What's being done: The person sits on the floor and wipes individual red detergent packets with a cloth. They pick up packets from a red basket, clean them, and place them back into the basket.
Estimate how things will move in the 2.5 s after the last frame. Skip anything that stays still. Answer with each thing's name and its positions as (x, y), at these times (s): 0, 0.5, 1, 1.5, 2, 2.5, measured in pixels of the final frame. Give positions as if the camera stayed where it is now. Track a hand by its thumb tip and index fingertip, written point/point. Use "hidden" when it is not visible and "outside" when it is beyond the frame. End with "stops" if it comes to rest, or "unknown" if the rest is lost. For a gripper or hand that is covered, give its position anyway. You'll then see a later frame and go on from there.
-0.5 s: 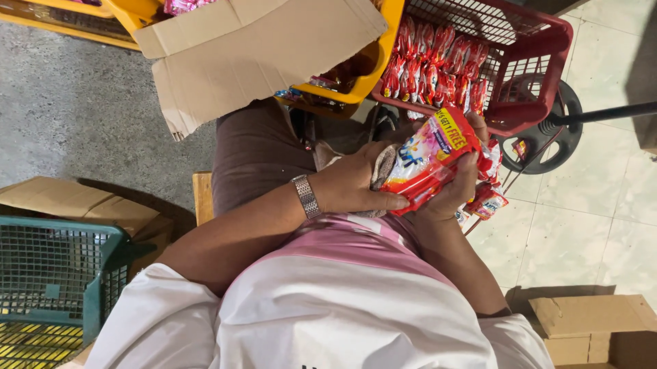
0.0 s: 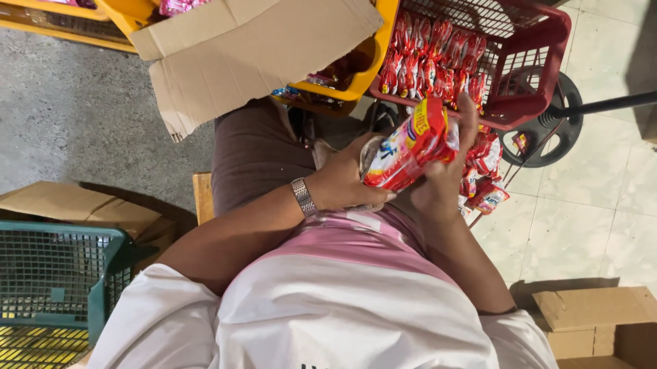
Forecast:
bundle of red detergent packets: (411, 147) (418, 154) (414, 144) (421, 149) (382, 153) (379, 154)
brownish-grey wiping cloth: (369, 159) (372, 161) (375, 153) (348, 154) (403, 143) (362, 148)
left hand: (387, 201)/(389, 147) (389, 200)/(387, 143) (387, 186)/(382, 135) (372, 149)/(368, 108) (417, 159)/(431, 108) (401, 172)/(406, 147)
right hand: (433, 164)/(468, 101) (450, 149)/(466, 127) (430, 135)/(422, 124) (458, 127)/(424, 121) (390, 176)/(383, 146) (380, 163)/(384, 129)

